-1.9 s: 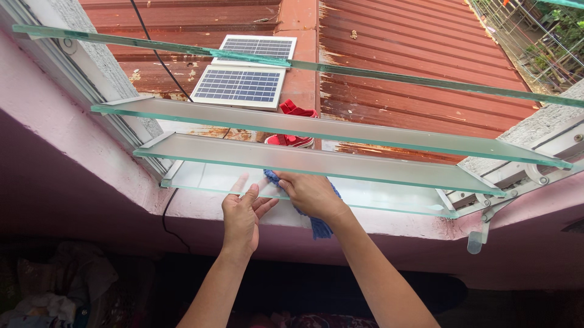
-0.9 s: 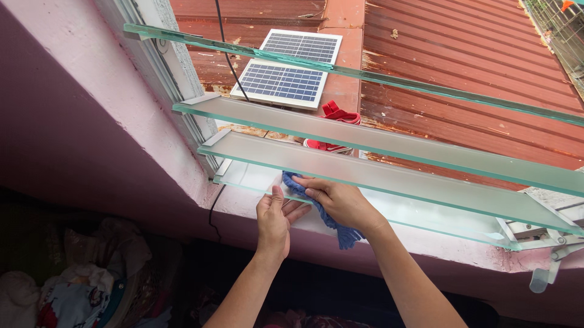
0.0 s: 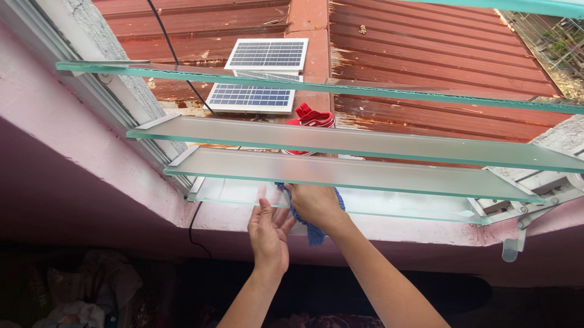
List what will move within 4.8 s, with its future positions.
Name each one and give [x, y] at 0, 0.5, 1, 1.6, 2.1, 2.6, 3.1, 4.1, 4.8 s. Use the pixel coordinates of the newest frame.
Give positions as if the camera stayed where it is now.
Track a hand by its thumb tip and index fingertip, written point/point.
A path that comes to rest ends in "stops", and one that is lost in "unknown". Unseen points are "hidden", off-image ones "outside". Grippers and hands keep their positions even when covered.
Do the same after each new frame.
blue knitted cloth: [312, 211] [399, 225] [421, 232] [454, 240] [537, 258] [439, 203] [420, 206] [317, 190] [266, 168]
left hand: [261, 201]/[274, 192] [359, 223]/[367, 224] [383, 216]/[390, 214] [403, 222]/[411, 217] [411, 222]/[419, 223] [407, 197]/[403, 172] [381, 181]/[385, 172] [231, 181]/[268, 165] [204, 175]/[253, 155]
right hand: [287, 184]/[286, 180] [383, 190]/[382, 187] [414, 212]/[408, 206] [441, 206]/[436, 205] [549, 224]/[534, 206] [408, 176]/[406, 175] [397, 181]/[398, 190] [263, 164]/[281, 176] [258, 191]/[230, 171]

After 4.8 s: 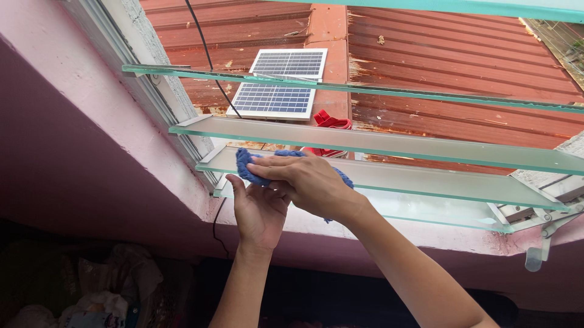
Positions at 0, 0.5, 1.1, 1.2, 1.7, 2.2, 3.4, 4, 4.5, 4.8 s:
blue knitted cloth: [283, 169] [287, 164] [423, 190] [450, 198] [492, 222] [505, 221] [485, 218] [458, 195] [385, 189] [498, 209]
left hand: [225, 173]/[271, 156] [237, 176]/[264, 158] [359, 191]/[368, 189] [393, 196]/[401, 198] [439, 197]/[433, 195] [445, 197]/[462, 207] [438, 199]/[444, 209] [284, 168]/[291, 167] [283, 169]/[288, 167] [284, 169]/[290, 172]
right hand: [274, 190]/[250, 170] [259, 177]/[252, 159] [402, 197]/[385, 184] [425, 201]/[412, 189] [487, 191]/[481, 192] [484, 195]/[467, 187] [502, 216]/[483, 198] [432, 197]/[426, 184] [371, 192]/[353, 183] [482, 203]/[475, 193]

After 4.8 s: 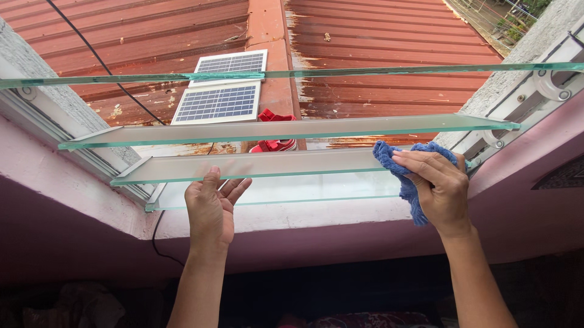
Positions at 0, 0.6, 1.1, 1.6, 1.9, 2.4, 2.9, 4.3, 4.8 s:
blue knitted cloth: [412, 169] [270, 167] [403, 174] [328, 166] [272, 165] [312, 164] [241, 162] [395, 168] [422, 165]
left hand: [214, 165]/[224, 167] [212, 162]/[229, 163] [214, 168]/[221, 170] [216, 168]/[228, 169] [209, 166]/[235, 168] [150, 176]/[177, 169] [159, 175]/[184, 169] [313, 204]/[335, 188] [328, 177]/[345, 169]
right hand: [400, 165]/[392, 158] [248, 177]/[234, 165] [401, 167]/[387, 162] [310, 172]/[299, 162] [252, 173]/[234, 161] [300, 170]/[284, 160] [219, 174]/[203, 160] [387, 170]/[373, 164] [406, 170]/[396, 163]

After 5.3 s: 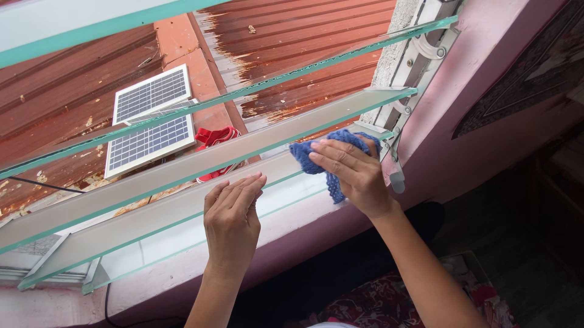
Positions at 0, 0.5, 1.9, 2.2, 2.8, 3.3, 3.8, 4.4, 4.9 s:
blue knitted cloth: [333, 155] [354, 193] [176, 234] [127, 254] [245, 224] [358, 192] [318, 195] [282, 211] [195, 241]
left hand: [255, 190]/[265, 181] [256, 189]/[264, 180] [123, 276]/[125, 269] [97, 284]/[104, 273] [209, 245]/[215, 234] [247, 217]/[265, 218] [252, 216]/[266, 210] [228, 218]/[249, 217] [155, 250]/[169, 238]
right hand: [325, 162]/[310, 158] [354, 192]/[348, 185] [149, 256]/[134, 244] [106, 285]/[86, 276] [220, 253]/[215, 240] [361, 190]/[350, 182] [297, 200]/[299, 184] [250, 201]/[254, 186] [168, 250]/[147, 238]

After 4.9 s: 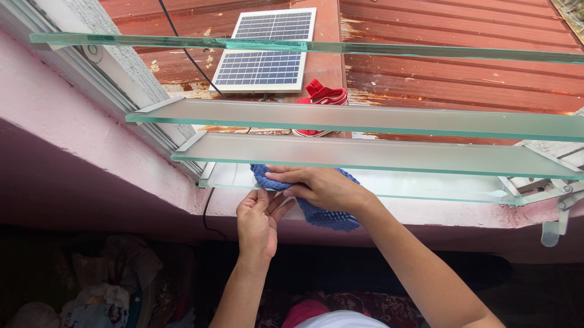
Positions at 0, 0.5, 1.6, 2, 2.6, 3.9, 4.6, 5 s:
blue knitted cloth: [308, 197] [305, 185] [373, 197] [402, 202] [388, 196] [268, 184] [274, 188] [378, 206]
left hand: [260, 187]/[275, 182] [258, 184]/[267, 177] [266, 181]/[266, 170] [272, 183]/[271, 173] [271, 181]/[271, 172] [276, 183]/[283, 178] [263, 201]/[270, 206] [246, 172]/[261, 160]
right hand: [284, 194]/[266, 174] [276, 194]/[264, 172] [334, 178]/[337, 180] [364, 171]/[367, 174] [352, 175]/[353, 176] [217, 161]/[209, 151] [246, 173]/[227, 165] [388, 207]/[365, 193]

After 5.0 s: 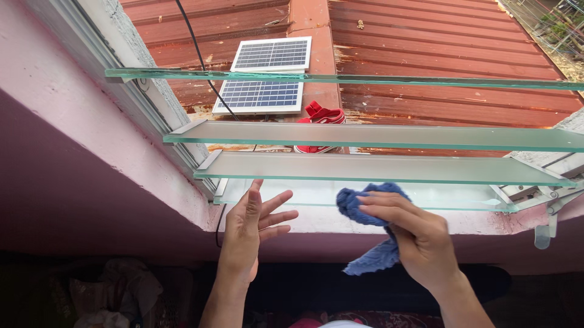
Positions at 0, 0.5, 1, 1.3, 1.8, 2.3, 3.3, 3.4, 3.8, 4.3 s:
blue knitted cloth: [376, 219] [397, 197] [331, 198] [304, 187] [275, 190] [274, 184] [453, 197] [429, 189] [482, 200] [488, 202]
left hand: [251, 191]/[261, 180] [248, 172]/[259, 181] [249, 174]/[275, 175] [247, 176]/[269, 178] [243, 179]/[258, 173] [239, 177]/[253, 168] [247, 177]/[257, 177] [295, 184]/[285, 184] [353, 178]/[354, 189] [352, 181]/[332, 163]
right hand: [385, 219]/[364, 207] [364, 166]/[356, 163] [291, 160]/[301, 171] [281, 173]/[265, 164] [243, 166]/[238, 167] [262, 173]/[245, 170] [429, 165]/[430, 168] [413, 177]/[401, 171] [467, 167]/[469, 168] [466, 168]/[462, 170]

